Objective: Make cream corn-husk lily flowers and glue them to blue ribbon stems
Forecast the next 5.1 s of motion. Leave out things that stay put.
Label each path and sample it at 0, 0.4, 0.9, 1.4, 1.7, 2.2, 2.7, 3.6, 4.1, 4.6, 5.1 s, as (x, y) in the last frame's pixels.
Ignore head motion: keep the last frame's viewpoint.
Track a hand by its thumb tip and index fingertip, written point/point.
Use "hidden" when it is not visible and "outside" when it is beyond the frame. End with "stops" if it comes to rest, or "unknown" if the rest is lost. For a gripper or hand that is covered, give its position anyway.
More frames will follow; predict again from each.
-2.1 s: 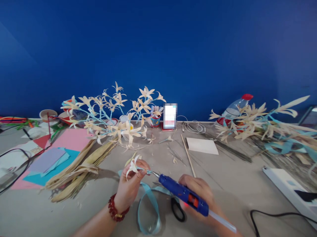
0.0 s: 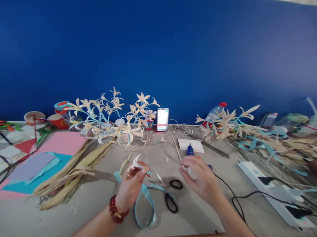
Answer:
cream corn-husk lily flower: (135, 165) (134, 164) (135, 170) (136, 174) (137, 176) (137, 177) (138, 176) (140, 175) (142, 172) (138, 162) (138, 161)
left hand: (146, 170)/(144, 171) (144, 171)/(143, 171) (147, 172)/(146, 174) (147, 174)/(148, 176) (147, 174)/(148, 177) (147, 175)/(149, 177) (148, 176)/(150, 177) (149, 176)/(151, 179) (149, 176)/(150, 178) (146, 168)/(144, 172) (145, 168)/(142, 172)
right hand: (184, 169)/(181, 165) (154, 177)/(151, 176) (154, 180)/(152, 181) (156, 179)/(152, 179) (156, 179)/(153, 179) (154, 182)/(151, 182) (157, 181)/(153, 180) (157, 176)/(157, 178) (158, 175)/(157, 176) (156, 178)/(153, 177) (154, 176)/(151, 172)

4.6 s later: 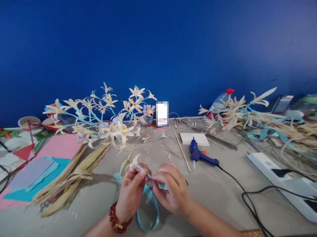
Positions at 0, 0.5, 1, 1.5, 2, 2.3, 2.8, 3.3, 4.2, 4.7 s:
cream corn-husk lily flower: (136, 164) (135, 163) (134, 162) (135, 164) (134, 168) (134, 171) (134, 173) (135, 174) (137, 171) (139, 173)
left hand: (145, 171)/(143, 175) (144, 171)/(141, 175) (144, 171)/(141, 175) (144, 171)/(141, 175) (145, 175)/(142, 178) (146, 176)/(145, 179) (146, 176)/(146, 180) (147, 177)/(148, 181) (149, 178)/(148, 178) (149, 179)/(149, 180)

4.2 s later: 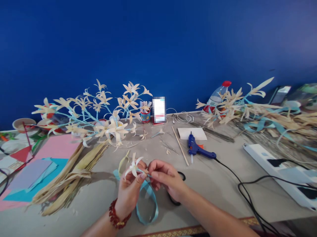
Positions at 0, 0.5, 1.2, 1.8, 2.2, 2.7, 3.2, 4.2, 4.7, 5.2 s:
cream corn-husk lily flower: (133, 167) (136, 169) (137, 168) (137, 166) (136, 162) (136, 159) (140, 161) (152, 156) (149, 137) (149, 131)
left hand: (145, 174)/(145, 174) (146, 175)/(146, 176) (148, 174)/(148, 173) (147, 172)/(146, 172) (145, 170)/(143, 171) (144, 166)/(144, 168) (146, 168)/(146, 170) (150, 165)/(152, 165) (148, 145)/(149, 146) (149, 135)/(150, 136)
right hand: (152, 172)/(152, 175) (150, 175)/(153, 177) (150, 174)/(154, 177) (150, 173)/(154, 177) (150, 173)/(153, 177) (149, 172)/(151, 177) (148, 171)/(151, 176) (175, 143)/(176, 148) (178, 142)/(176, 143) (175, 142)/(174, 144)

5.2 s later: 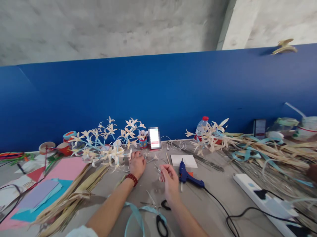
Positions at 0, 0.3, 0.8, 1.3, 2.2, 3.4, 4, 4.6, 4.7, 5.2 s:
cream corn-husk lily flower: (144, 156) (141, 157) (138, 160) stops
black-handled scissors: (158, 210) (158, 210) (158, 210) (158, 210) (158, 210) (158, 210) (144, 195) stops
light blue ribbon length: (135, 217) (135, 217) (135, 217) (135, 217) (131, 219) (123, 208) (109, 209) stops
left hand: (145, 160)/(145, 161) (142, 161)/(142, 162) (128, 174)/(131, 170) (119, 176)/(122, 177) (128, 206)/(128, 210) (132, 206)/(136, 199) (141, 190)/(142, 192) (137, 185)/(138, 190) (138, 186)/(138, 187) (139, 181)/(140, 187)
right hand: (162, 166)/(162, 169) (167, 164)/(165, 164) (151, 175)/(152, 179) (152, 173)/(152, 177) (160, 167)/(162, 173) (169, 199)/(165, 195) (151, 198)/(148, 194) (146, 199)/(142, 196) (146, 199)/(142, 196) (148, 199)/(145, 198)

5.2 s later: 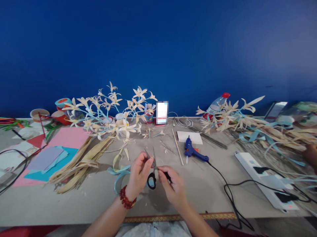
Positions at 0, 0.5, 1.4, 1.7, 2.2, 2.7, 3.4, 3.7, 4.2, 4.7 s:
black-handled scissors: (155, 170) (158, 171) (157, 174) (158, 173) (158, 176) (157, 178) (165, 188) (170, 186) (169, 186) (196, 182)
left hand: (151, 157)/(152, 162) (155, 164)/(154, 165) (152, 162)/(153, 169) (149, 161)/(152, 164) (145, 155)/(146, 158) (150, 163)/(149, 168) (153, 168)/(154, 172) (158, 170)/(156, 172) (160, 170)/(156, 171) (144, 160)/(143, 173)
right hand: (161, 173)/(156, 171) (162, 174)/(158, 172) (162, 178)/(157, 174) (163, 178)/(158, 175) (162, 179)/(157, 177) (162, 181)/(157, 180) (168, 181)/(167, 186) (168, 180)/(166, 187) (168, 182)/(167, 190) (192, 177)/(193, 186)

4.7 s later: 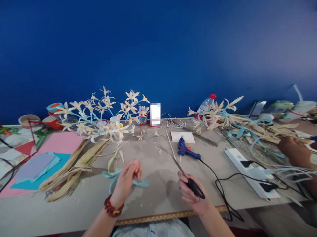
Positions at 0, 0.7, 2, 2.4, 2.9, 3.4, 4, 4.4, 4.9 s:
black-handled scissors: (186, 178) (160, 182) hidden (159, 190) (180, 185) (179, 174) (183, 180) stops
small cream corn-husk petal piece: (121, 156) (121, 156) (121, 156) (121, 156) (121, 156) (121, 156) (128, 158) (133, 160) (141, 162)
left hand: (138, 160)/(137, 174) (156, 166)/(151, 172) (142, 164)/(148, 173) (156, 168)/(153, 170) (119, 161)/(119, 172) (99, 173)/(98, 183) (124, 160)/(123, 158) (122, 159)/(123, 160) (138, 166)/(138, 170)
right hand: (184, 174)/(185, 183) (170, 190)/(170, 196) unknown

